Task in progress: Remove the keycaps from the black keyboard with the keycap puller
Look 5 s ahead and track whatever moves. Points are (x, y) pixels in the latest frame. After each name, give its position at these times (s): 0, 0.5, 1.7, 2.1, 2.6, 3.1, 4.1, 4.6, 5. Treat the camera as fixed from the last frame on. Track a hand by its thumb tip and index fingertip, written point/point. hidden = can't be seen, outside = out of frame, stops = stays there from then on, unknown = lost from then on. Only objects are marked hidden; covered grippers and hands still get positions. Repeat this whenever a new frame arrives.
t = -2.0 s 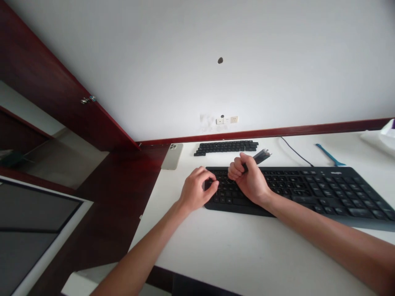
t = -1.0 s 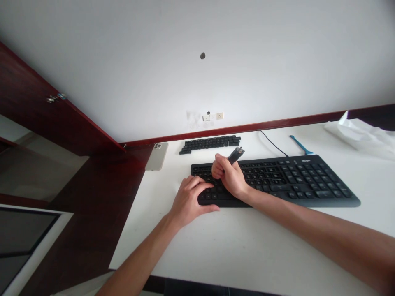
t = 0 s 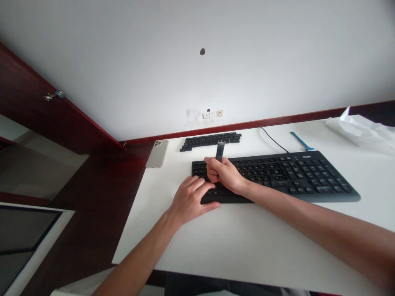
black keycap puller: (218, 158) (217, 191) (223, 213) (231, 208) (205, 241) (204, 243) (202, 242) stops
small black keycap: hidden hidden hidden hidden (211, 182) (195, 163) (198, 169) (194, 150) (192, 150)
left hand: (221, 204)/(214, 189) (210, 189)/(206, 193) (221, 193)/(232, 176) (214, 184)/(222, 170) (218, 186)/(217, 184) (198, 164)/(200, 164) (199, 170)/(200, 170) (195, 152)/(197, 151) (195, 150)/(197, 151)
right hand: (204, 158)/(217, 170) (201, 187)/(213, 197) (204, 199)/(220, 206) (205, 206)/(228, 210) (199, 276)/(216, 264) (197, 275)/(213, 265) (196, 273)/(208, 265) stops

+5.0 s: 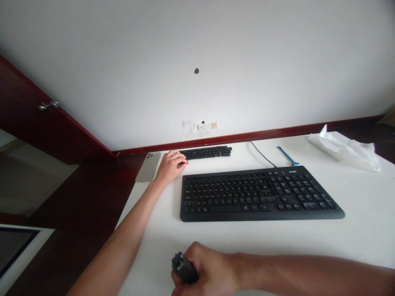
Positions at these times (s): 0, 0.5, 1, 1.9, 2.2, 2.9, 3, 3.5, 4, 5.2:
black keycap puller: (186, 270) (188, 268) (188, 267) (243, 168) (263, 159) (270, 158) (267, 159) (263, 160) (287, 154) (284, 153)
left hand: (186, 163)/(188, 164) (184, 164)/(186, 164) (179, 165)/(180, 158) (208, 196)/(207, 194) (219, 220)/(212, 200) (219, 221)/(212, 201) (219, 220)/(211, 201) (208, 226)/(204, 187) (191, 189)/(193, 176) (208, 219)/(213, 202)
right hand: outside outside/(194, 294) outside/(194, 292) (225, 161)/(237, 175) (245, 149)/(254, 165) (256, 147)/(263, 162) (252, 148)/(259, 164) (247, 150)/(257, 166) (275, 141)/(282, 157) (274, 140)/(277, 155)

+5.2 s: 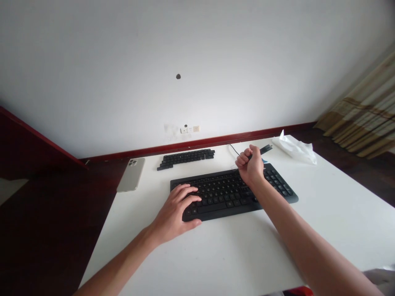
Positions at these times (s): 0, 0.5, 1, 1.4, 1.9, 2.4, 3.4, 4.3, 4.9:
black keycap puller: (256, 154) (250, 156) (233, 161) (233, 161) (225, 166) (214, 173) (202, 183) (208, 217) (211, 215)
left hand: (197, 219)/(202, 202) (200, 225)/(202, 202) (202, 226)/(202, 202) (201, 225)/(202, 202) (199, 225)/(197, 199) (200, 224)/(201, 201) (195, 205)/(193, 202) (197, 208)/(204, 203) (196, 205)/(205, 200)
right hand: (249, 143)/(251, 156) (241, 146)/(244, 157) (222, 153)/(226, 165) (223, 152)/(226, 164) (215, 157)/(219, 171) (203, 168)/(210, 180) (187, 186)/(199, 195) (189, 208)/(203, 218) (192, 207)/(204, 216)

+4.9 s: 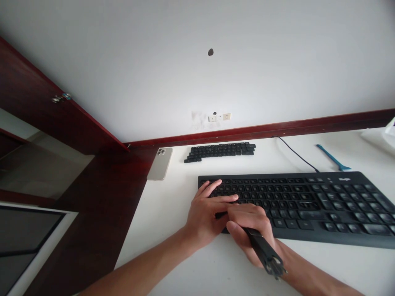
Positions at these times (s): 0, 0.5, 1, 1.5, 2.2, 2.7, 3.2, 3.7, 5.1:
black keycap puller: (258, 243) (257, 261) (268, 248) (275, 218) (276, 208) (274, 208) (269, 206) (266, 204) (270, 205)
small black keycap: hidden hidden (216, 188) (190, 173) (190, 173) (187, 173) (192, 171) (202, 164) (204, 160)
left hand: (230, 211)/(242, 209) (230, 211)/(241, 211) (216, 190)/(219, 183) (190, 171)/(191, 171) (187, 175)/(190, 173) (187, 175)/(191, 174) (190, 174)/(193, 173) (201, 167)/(202, 168) (206, 160)/(205, 158)
right hand: (228, 222)/(245, 239) (226, 232)/(245, 251) (239, 214)/(259, 236) (250, 196)/(273, 217) (253, 191)/(273, 212) (254, 191)/(272, 211) (251, 190)/(268, 211) (250, 190)/(266, 210) (248, 188)/(268, 206)

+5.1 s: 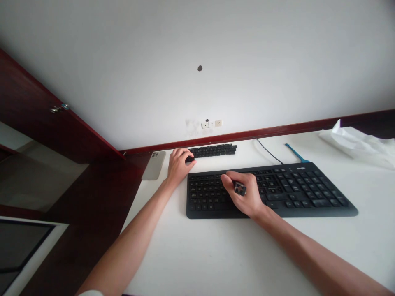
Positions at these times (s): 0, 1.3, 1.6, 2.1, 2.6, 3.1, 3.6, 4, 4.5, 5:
black keycap puller: (239, 188) (242, 169) (238, 170) (231, 174) (245, 176) (237, 171) (233, 181) (222, 222) (231, 246) (233, 248)
left hand: (195, 160)/(193, 158) (229, 218)/(222, 198) (229, 218)/(221, 200) (227, 212)/(216, 200) (227, 211)/(219, 198) (228, 213)/(220, 199) (228, 212)/(217, 198) (216, 205)/(214, 206) (218, 205)/(217, 205) (221, 205)/(232, 192)
right hand: (223, 177)/(238, 190) (225, 162)/(235, 178) (220, 169)/(233, 182) (215, 175)/(229, 187) (222, 174)/(236, 189) (219, 170)/(233, 182) (214, 181)/(229, 193) (206, 211)/(223, 217) (213, 226)/(223, 237) (215, 230)/(226, 241)

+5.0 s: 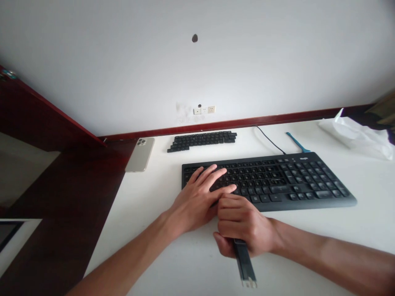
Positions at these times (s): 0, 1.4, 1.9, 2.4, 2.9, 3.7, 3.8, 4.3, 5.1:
black keycap puller: (242, 253) (257, 250) (261, 212) (306, 186) (298, 168) (292, 167) (295, 167) (293, 168) (289, 169)
small black keycap: hidden hidden hidden (223, 191) (208, 167) (188, 154) (190, 154) (189, 153) (193, 151)
left hand: (221, 199)/(234, 185) (234, 199)/(252, 189) (242, 211)/(246, 175) (229, 197)/(227, 196) (211, 174)/(213, 170) (191, 158)/(191, 150) (190, 157)/(189, 152) (188, 155)/(189, 155) (189, 152)/(192, 153)
right hand: (218, 232)/(232, 244) (226, 226)/(245, 240) (235, 193)/(248, 208) (274, 164)/(292, 184) (274, 154)/(292, 174) (269, 155)/(289, 173) (269, 155)/(288, 172) (267, 157)/(289, 172) (264, 159)/(285, 173)

